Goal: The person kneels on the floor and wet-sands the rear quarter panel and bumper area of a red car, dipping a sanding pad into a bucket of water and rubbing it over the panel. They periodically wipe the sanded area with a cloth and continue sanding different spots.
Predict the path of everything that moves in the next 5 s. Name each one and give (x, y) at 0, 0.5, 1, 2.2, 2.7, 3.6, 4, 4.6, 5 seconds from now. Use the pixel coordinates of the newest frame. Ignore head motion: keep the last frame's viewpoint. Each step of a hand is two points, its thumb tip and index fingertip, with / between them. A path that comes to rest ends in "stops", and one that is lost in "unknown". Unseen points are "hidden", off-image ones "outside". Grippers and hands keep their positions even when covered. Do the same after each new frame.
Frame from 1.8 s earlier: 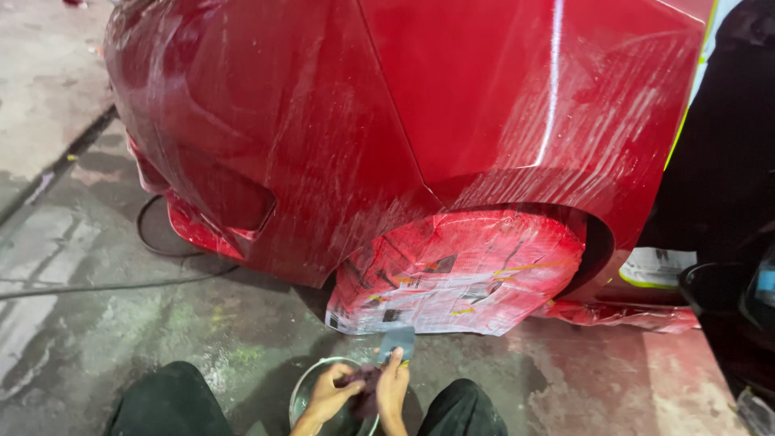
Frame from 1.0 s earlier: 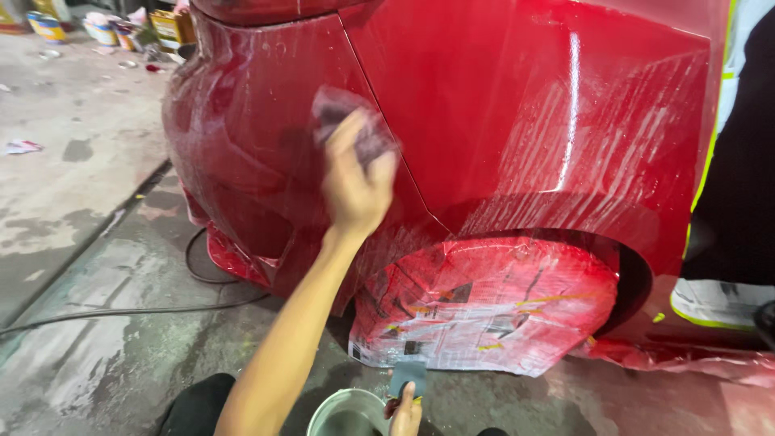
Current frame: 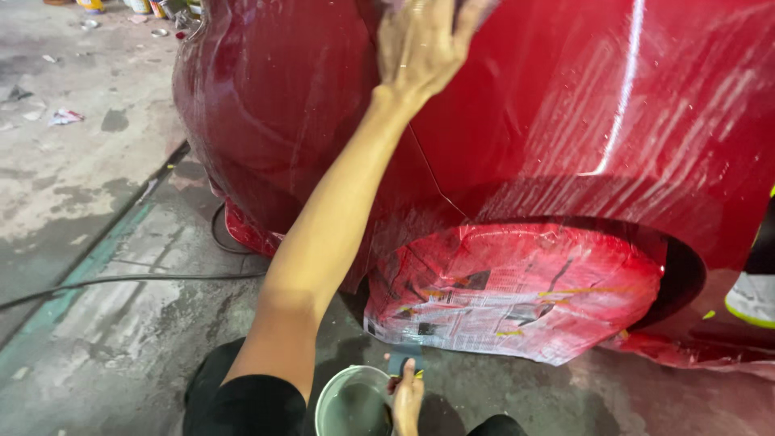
purple cloth: (482, 7) (341, 14) outside (483, 104) (472, 147) (381, 377) (383, 383) (376, 359) (369, 351)
blue-grey and yellow sanding pad: (406, 362) (429, 367) (409, 362) (404, 365) (409, 365) (418, 408) (419, 415) (397, 420) (427, 321)
left hand: (465, 8)/outside (392, 8)/outside outside (478, 160)/(515, 113) (472, 208)/(499, 176) (398, 390)/(398, 379) (400, 389)/(388, 391) (386, 365)/(377, 361) (379, 357)/(370, 353)
right hand: (413, 358)/(390, 356) (437, 367)/(410, 366) (419, 357)/(391, 357) (405, 366)/(384, 366) (407, 368)/(391, 370) (431, 419)/(423, 401) (438, 424)/(429, 408) (396, 421)/(399, 408) (389, 409)/(390, 400)

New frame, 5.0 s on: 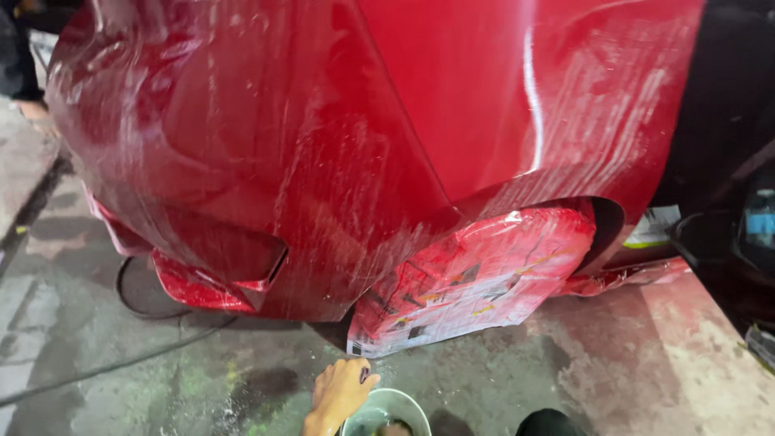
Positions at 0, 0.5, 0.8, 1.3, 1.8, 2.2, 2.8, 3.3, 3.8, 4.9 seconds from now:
blue-grey and yellow sanding pad: (424, 326) (498, 35) (449, 12) outside outside outside (490, 7) outside (492, 36) hidden
right hand: (389, 423)/(385, 413) (501, 27)/outside (434, 27)/outside outside outside (444, 0)/outside (469, 15)/outside (485, 22)/outside (477, 35)/outside (480, 71)/(486, 55)

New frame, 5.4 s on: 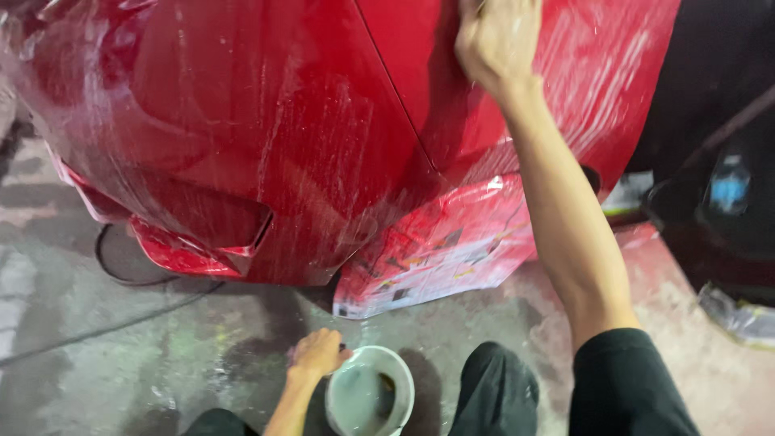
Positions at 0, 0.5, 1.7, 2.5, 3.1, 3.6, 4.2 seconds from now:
purple cloth: (340, 349) (352, 341) (349, 345) (351, 344) (361, 349) (357, 347) (367, 344)
blue-grey and yellow sanding pad: hidden hidden outside (367, 31) (379, 78) (348, 13) (386, 73)
left hand: (355, 352)/(343, 345) (361, 349)/(349, 344) (358, 352)/(347, 344) (363, 353)/(352, 344) (371, 356)/(356, 349) stops

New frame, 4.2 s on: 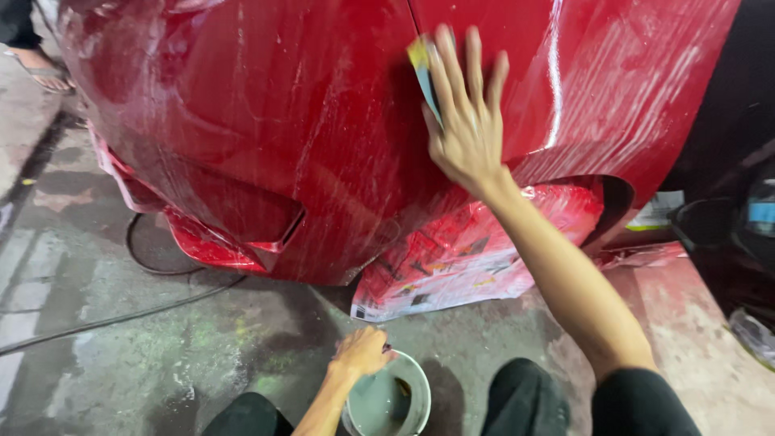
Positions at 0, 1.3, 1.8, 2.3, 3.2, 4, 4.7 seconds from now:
purple cloth: (385, 348) (379, 358) (375, 362) (374, 362) (374, 366) (381, 365) (381, 362)
blue-grey and yellow sanding pad: (429, 78) (450, 152) (476, 118) (487, 112) (485, 106) (437, 143) (445, 168)
left hand: (391, 357)/(380, 349) (388, 366)/(375, 359) (388, 370)/(375, 362) (385, 371)/(373, 365) (387, 373)/(375, 365) (392, 375)/(380, 368) (393, 370)/(381, 361)
right hand: (421, 85)/(430, 24) (444, 157)/(461, 108) (457, 146)/(492, 100) (462, 134)/(503, 89) (463, 127)/(499, 87) (442, 181)/(455, 136) (444, 202)/(464, 160)

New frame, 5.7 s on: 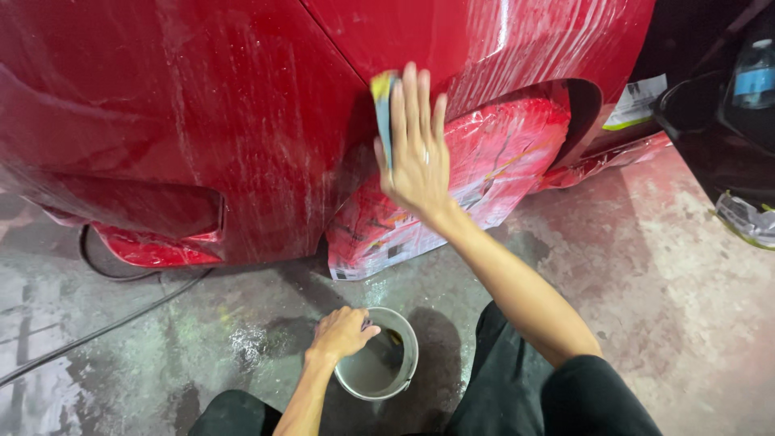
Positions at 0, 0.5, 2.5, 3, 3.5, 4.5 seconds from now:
purple cloth: (364, 323) (359, 324) (342, 319) (357, 311) stops
blue-grey and yellow sanding pad: (387, 111) (384, 57) outside hidden hidden (341, 74)
left hand: (375, 330)/(362, 325) (372, 330)/(359, 324) (356, 324)/(342, 318) (364, 321)/(351, 315) (368, 320)/(356, 315) (372, 319)/(360, 314)
right hand: (384, 128)/(404, 69) (373, 82)/(396, 8) (346, 4)/outside unknown

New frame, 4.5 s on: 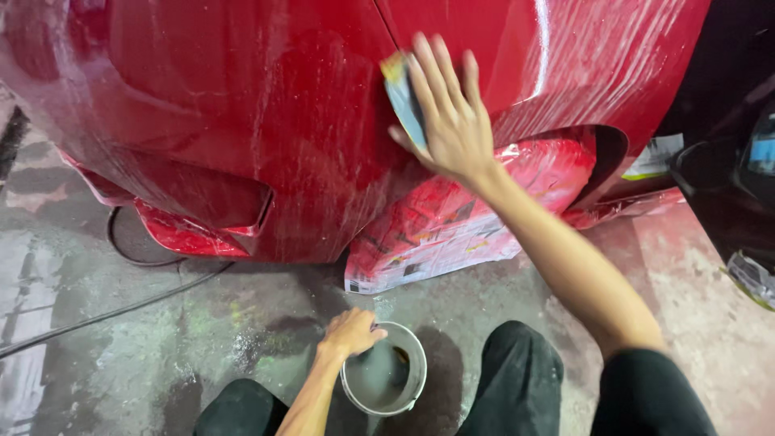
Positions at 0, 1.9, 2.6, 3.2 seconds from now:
blue-grey and yellow sanding pad: (407, 99) hidden outside (413, 64)

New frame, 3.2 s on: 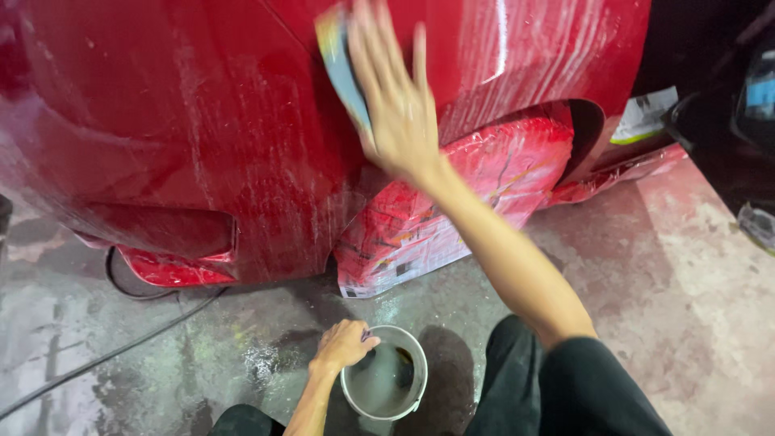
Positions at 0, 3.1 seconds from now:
purple cloth: (364, 335) outside
blue-grey and yellow sanding pad: (346, 68) (365, 310)
left hand: (376, 343)/(363, 340) outside
right hand: (342, 92)/(350, 21) (363, 311)/(375, 328)

